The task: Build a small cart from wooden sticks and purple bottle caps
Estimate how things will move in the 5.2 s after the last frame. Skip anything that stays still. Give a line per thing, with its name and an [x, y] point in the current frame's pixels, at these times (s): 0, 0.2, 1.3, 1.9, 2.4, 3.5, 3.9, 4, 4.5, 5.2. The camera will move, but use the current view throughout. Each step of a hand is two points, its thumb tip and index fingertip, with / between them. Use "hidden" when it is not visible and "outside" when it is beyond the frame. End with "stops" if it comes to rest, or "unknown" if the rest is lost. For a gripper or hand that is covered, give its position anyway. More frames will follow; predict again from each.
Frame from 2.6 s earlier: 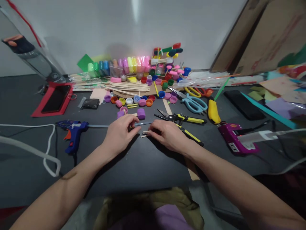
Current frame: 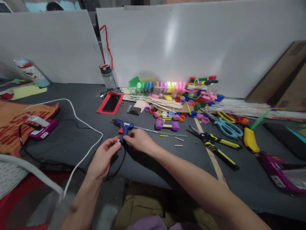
blue hot glue gun: [125, 127] [124, 129] hidden [198, 118] [200, 135] [194, 129] [194, 130] [194, 131] [193, 131] [193, 133]
short wooden stick: [120, 141] [125, 142] [156, 151] [157, 113] [157, 119] stops
left hand: [121, 141]/[120, 142] [127, 142]/[126, 141] [158, 154]/[153, 142] [161, 119]/[156, 107] [160, 124]/[157, 112] [160, 126]/[160, 113] stops
right hand: [124, 137]/[128, 144] [121, 134]/[121, 139] unknown

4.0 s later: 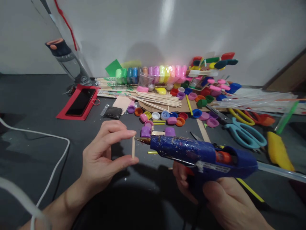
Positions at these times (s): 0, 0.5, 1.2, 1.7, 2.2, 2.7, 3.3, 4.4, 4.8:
blue hot glue gun: [202, 160] [201, 160] [200, 161] [199, 161] [198, 161] [197, 162] [196, 162] [195, 162] [196, 156]
short wooden stick: [133, 146] [133, 146] [132, 145] [132, 144] [131, 143] [130, 142] [129, 142] stops
left hand: [138, 155]/[136, 133] [139, 154]/[135, 132] [138, 154]/[134, 130] [138, 152]/[134, 129] [138, 152]/[133, 127] [138, 150]/[133, 127] [137, 150]/[130, 127] stops
right hand: [197, 180]/[182, 188] [196, 179]/[182, 188] [192, 181]/[180, 187] [191, 183]/[181, 190] [190, 185]/[182, 190] [188, 185]/[184, 196] [183, 183]/[183, 195] [186, 182]/[182, 192] [208, 175]/[174, 174]

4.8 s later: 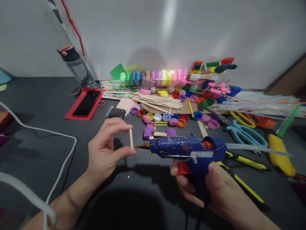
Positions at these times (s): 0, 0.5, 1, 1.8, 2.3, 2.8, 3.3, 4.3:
blue hot glue gun: [193, 154] [179, 142] [112, 139] [106, 139] stops
short wooden stick: [131, 139] [95, 132] [78, 135] [153, 171] [152, 167] [154, 167] stops
short wooden stick: hidden hidden [185, 179] [178, 166] [168, 180] [168, 176] [165, 174] [165, 175]
left hand: [138, 148]/[132, 126] [110, 141]/[86, 120] [97, 138]/[66, 119] [153, 174]/[155, 160] [155, 169]/[158, 155] [156, 172]/[157, 157] [157, 173]/[158, 158] [155, 170]/[155, 159]
right hand: [203, 171]/[173, 171] [197, 154]/[163, 167] [101, 140]/[104, 153] [176, 159]/[178, 165] [154, 170]/[164, 175] [152, 170]/[163, 174] [151, 170]/[163, 176] [151, 173]/[163, 176]

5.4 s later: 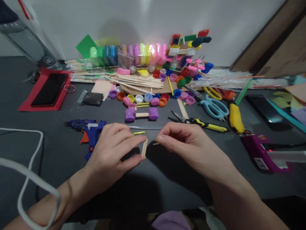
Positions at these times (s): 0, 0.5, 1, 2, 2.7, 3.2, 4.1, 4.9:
short wooden stick: [143, 148] [145, 154] [145, 155] [146, 150] [146, 150] [147, 149] [173, 151] [160, 159]
short wooden stick: [145, 149] [147, 155] [146, 156] [147, 152] [146, 152] [147, 151] [175, 152] [161, 162]
left hand: [142, 151]/[145, 140] [141, 157]/[149, 150] [145, 156]/[141, 159] [142, 150]/[140, 153] [142, 149]/[140, 154] [142, 150]/[139, 152] [140, 144]/[139, 147] [154, 163]/[158, 147]
right hand: [154, 138]/[159, 148] [159, 156]/[152, 154] [159, 160]/[148, 151] [156, 150]/[153, 152] [155, 150]/[154, 154] [156, 149]/[154, 150] [177, 141]/[181, 148] [168, 153]/[172, 159]

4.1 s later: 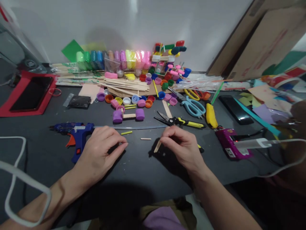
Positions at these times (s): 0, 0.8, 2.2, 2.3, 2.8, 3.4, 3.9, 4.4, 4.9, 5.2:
short wooden stick: [157, 146] [145, 154] [127, 148] [127, 148] [127, 148] [127, 147] [128, 147] [128, 147] [128, 147] [127, 144]
short wooden stick: [158, 147] [145, 156] [128, 149] [128, 149] [128, 149] [128, 148] stops
left hand: [126, 142]/[126, 144] [139, 158]/[142, 143] [118, 132]/[122, 131] [119, 133]/[123, 132] [121, 150]/[123, 143] [125, 152]/[120, 153] [125, 149]/[121, 152] [125, 149]/[122, 153] [125, 150]/[123, 150] [125, 144]/[123, 145]
right hand: [159, 136]/[163, 143] [149, 147]/[154, 152] [143, 134]/[146, 139] [143, 135]/[143, 140] [134, 144]/[139, 149] [135, 142]/[133, 145] [134, 142]/[137, 148] [134, 142]/[137, 149] [137, 141]/[136, 142] [132, 142]/[133, 146]

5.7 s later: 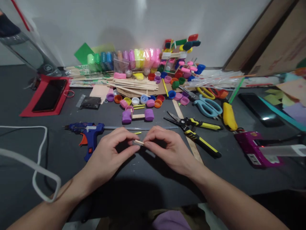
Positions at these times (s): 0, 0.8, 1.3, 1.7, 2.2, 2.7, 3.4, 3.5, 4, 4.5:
short wooden stick: [139, 142] [140, 143] [141, 147] [142, 149] [142, 154] [143, 149] [145, 143] [143, 148] [146, 150] [146, 150]
short wooden stick: [138, 144] [139, 144] [140, 148] [140, 150] [141, 154] [141, 150] [145, 144] [143, 150] [146, 152] [146, 152]
left hand: [138, 144]/[139, 142] [139, 152]/[140, 137] [143, 152]/[141, 139] [143, 153]/[142, 140] [141, 153]/[144, 145] [141, 154]/[144, 138] [130, 139]/[136, 126] [128, 137]/[134, 126] [109, 145]/[108, 159] [80, 136]/[79, 144]
right hand: [145, 141]/[144, 147] [140, 147]/[143, 153] [141, 145]/[146, 158] [143, 141]/[145, 156] [143, 143]/[148, 158] [145, 142]/[146, 156] [150, 145]/[152, 149] [149, 148]/[153, 151] [169, 124]/[172, 135] [157, 132]/[154, 138]

